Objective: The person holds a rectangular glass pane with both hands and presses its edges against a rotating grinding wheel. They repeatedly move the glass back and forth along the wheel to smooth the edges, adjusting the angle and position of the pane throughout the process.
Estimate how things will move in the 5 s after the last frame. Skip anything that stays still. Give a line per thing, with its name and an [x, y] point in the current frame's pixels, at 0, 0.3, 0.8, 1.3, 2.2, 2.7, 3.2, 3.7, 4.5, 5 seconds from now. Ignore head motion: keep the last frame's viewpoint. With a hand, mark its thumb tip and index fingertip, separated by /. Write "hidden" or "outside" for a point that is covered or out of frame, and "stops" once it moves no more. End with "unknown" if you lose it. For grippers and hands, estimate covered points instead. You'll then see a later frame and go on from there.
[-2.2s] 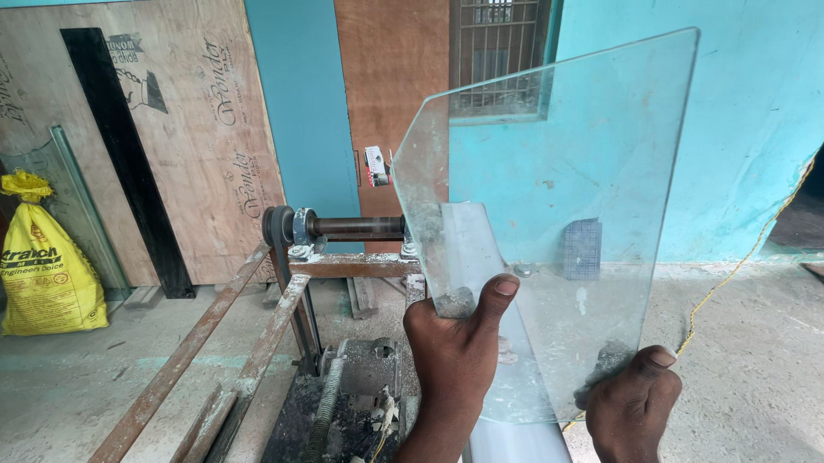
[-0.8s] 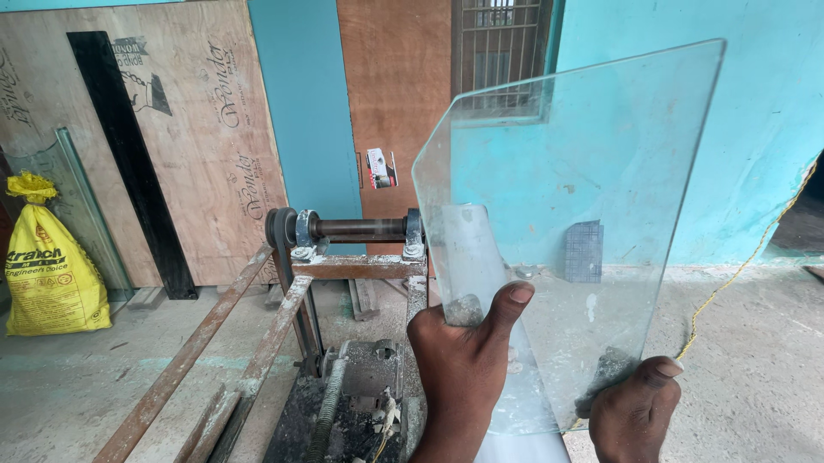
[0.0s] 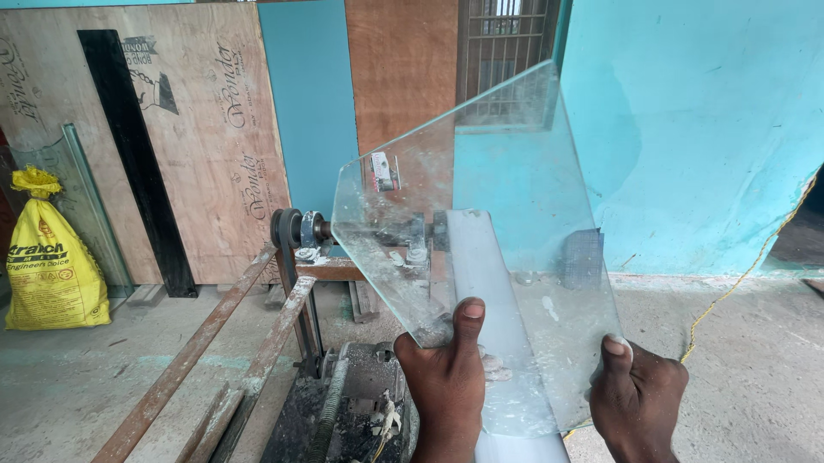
clear glass pane: [480, 255] [433, 268] [392, 304] [394, 306] [393, 312] [394, 314] [393, 315] [394, 317] [385, 320] [382, 324]
left hand: [475, 303]/[450, 305] [422, 312]/[415, 305] [370, 337]/[373, 335] [370, 339]/[371, 329] [368, 343]/[371, 339] [368, 346]/[372, 339] [367, 349]/[373, 342] [368, 347]/[377, 343] [358, 347]/[381, 345] [355, 350]/[377, 348]
right hand: [612, 330]/[599, 379] [583, 327]/[587, 329] [532, 318]/[563, 342] [541, 320]/[562, 340] [544, 328]/[563, 320] [543, 326]/[565, 325] [540, 326]/[564, 322] [534, 325]/[560, 322] [510, 318]/[541, 327] [500, 320]/[537, 326]

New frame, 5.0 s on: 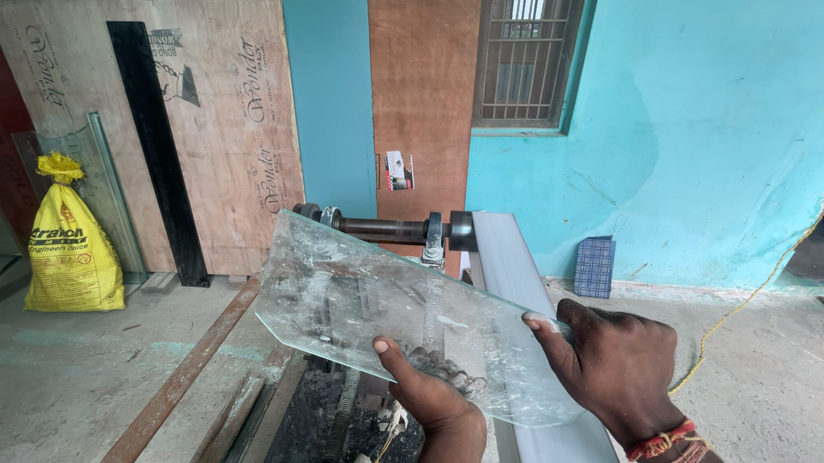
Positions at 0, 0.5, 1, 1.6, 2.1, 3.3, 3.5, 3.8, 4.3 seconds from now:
clear glass pane: [407, 318] [421, 315] [413, 305] [410, 321] [404, 327] [402, 333] stops
left hand: [381, 341]/[397, 342] [397, 341]/[404, 337] [384, 331]/[403, 337] [379, 343]/[388, 344] [375, 351]/[376, 361] [364, 360]/[383, 361] [367, 358]/[383, 370] [368, 359]/[385, 364] [367, 359]/[393, 355]
right hand: [528, 318]/[562, 326] [554, 318]/[586, 317] [558, 316]/[584, 307] [558, 312]/[570, 321] [543, 309]/[548, 312] [521, 296]/[533, 307] stops

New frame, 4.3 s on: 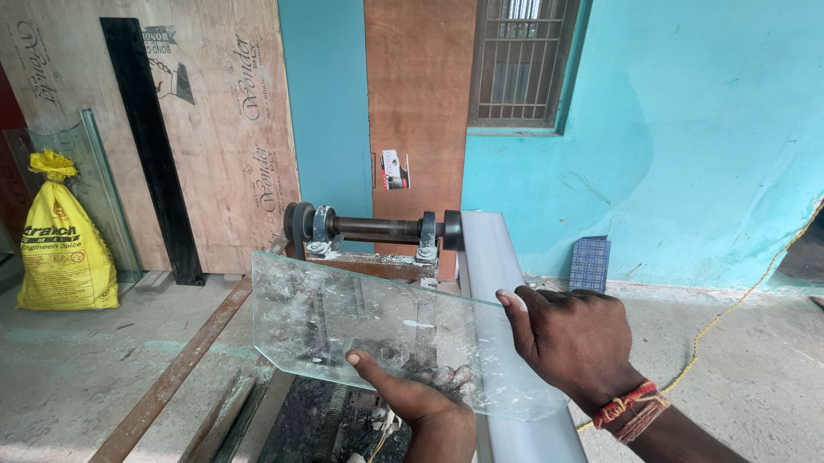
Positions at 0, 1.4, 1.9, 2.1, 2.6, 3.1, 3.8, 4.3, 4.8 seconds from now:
clear glass pane: [395, 334] [396, 332] [397, 329] [396, 329] [398, 325] [398, 312] [412, 305] [417, 297] [425, 291]
left hand: [355, 358]/[383, 354] [357, 354]/[379, 357] [357, 350]/[381, 354] [358, 351]/[384, 353] [359, 346]/[385, 351] [360, 332]/[386, 334] [374, 327]/[402, 321] [382, 317]/[403, 336] [389, 315]/[402, 326]
right hand: [507, 297]/[523, 310] [518, 304]/[525, 299] [522, 305]/[527, 297] [521, 303]/[528, 295] [525, 305]/[529, 305] [541, 303]/[543, 308] [570, 306]/[567, 323] [581, 306]/[576, 328] [593, 308]/[588, 340]

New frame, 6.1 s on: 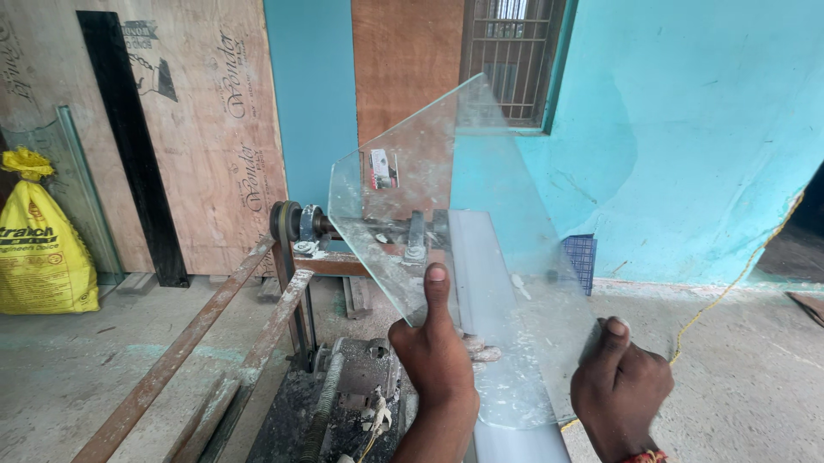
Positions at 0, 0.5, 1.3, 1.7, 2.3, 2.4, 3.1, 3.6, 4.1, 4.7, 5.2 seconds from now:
clear glass pane: [463, 260] [485, 251] [496, 250] [520, 246] [517, 250] [518, 248] [527, 249] stops
left hand: [437, 270]/[443, 286] [457, 265]/[455, 278] [469, 264]/[464, 275] [487, 264]/[476, 274] [490, 270]/[474, 278] [491, 267]/[472, 271] [498, 269]/[488, 284] [501, 267]/[490, 288] [497, 271]/[482, 283] stops
right hand: [618, 319]/[588, 367] [631, 327]/[588, 368] [631, 335]/[595, 392] [637, 341]/[601, 394] [641, 345]/[607, 398] [641, 342]/[607, 399] [641, 347]/[605, 400] [644, 347]/[605, 398] [646, 346]/[617, 400] stops

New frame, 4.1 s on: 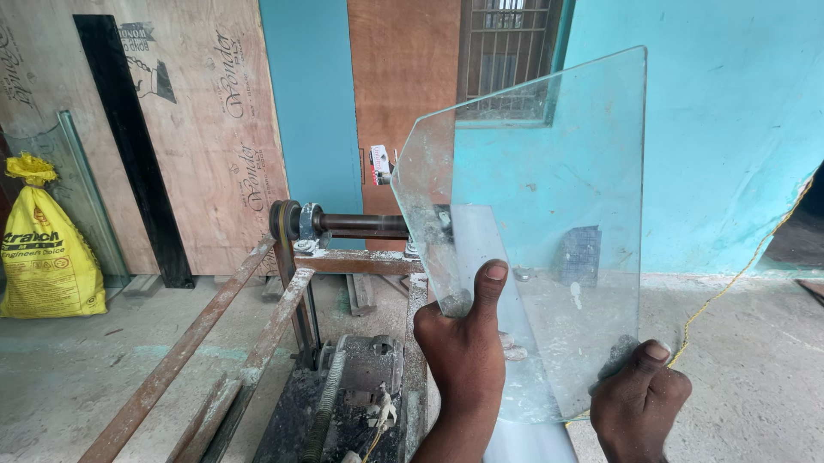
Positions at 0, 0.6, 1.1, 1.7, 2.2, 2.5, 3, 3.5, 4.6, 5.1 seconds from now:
left hand: [498, 267]/[484, 280] [497, 269]/[487, 279] [498, 270]/[487, 285] [495, 272]/[477, 275] [488, 270]/[469, 271] [487, 271]/[472, 276] [485, 271]/[474, 281] [481, 272]/[467, 276] [482, 273]/[477, 283] [488, 272]/[477, 276]
right hand: [652, 340]/[622, 395] [652, 342]/[620, 394] [652, 344]/[618, 396] [650, 344]/[622, 396] [630, 338]/[606, 380] [631, 337]/[608, 383] [631, 336]/[610, 383] [629, 334]/[608, 380] [629, 333]/[609, 381] [634, 333]/[613, 386]

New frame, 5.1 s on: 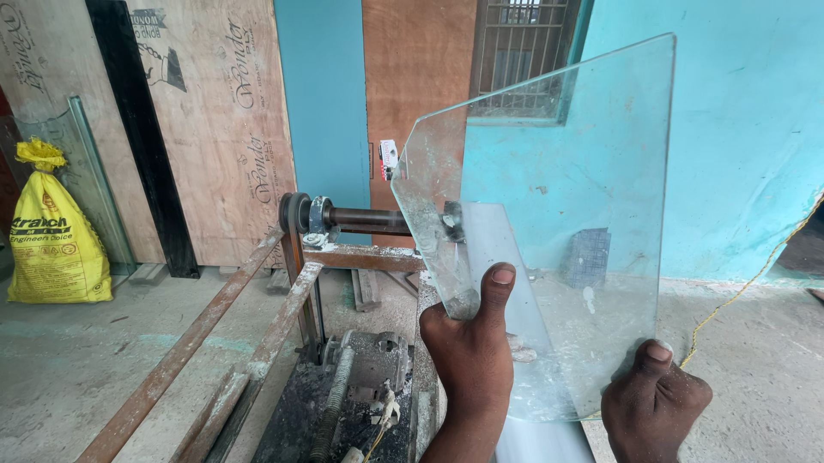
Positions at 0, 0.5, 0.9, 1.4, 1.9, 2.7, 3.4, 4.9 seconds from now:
clear glass pane: [538, 235] [544, 233] [554, 233] stops
left hand: [506, 269]/[491, 273] [511, 266]/[496, 273] [515, 267]/[506, 291] [516, 265]/[510, 289] [522, 267]/[514, 297] [528, 274]/[497, 270] [531, 273]/[498, 266] [523, 272]/[509, 290]

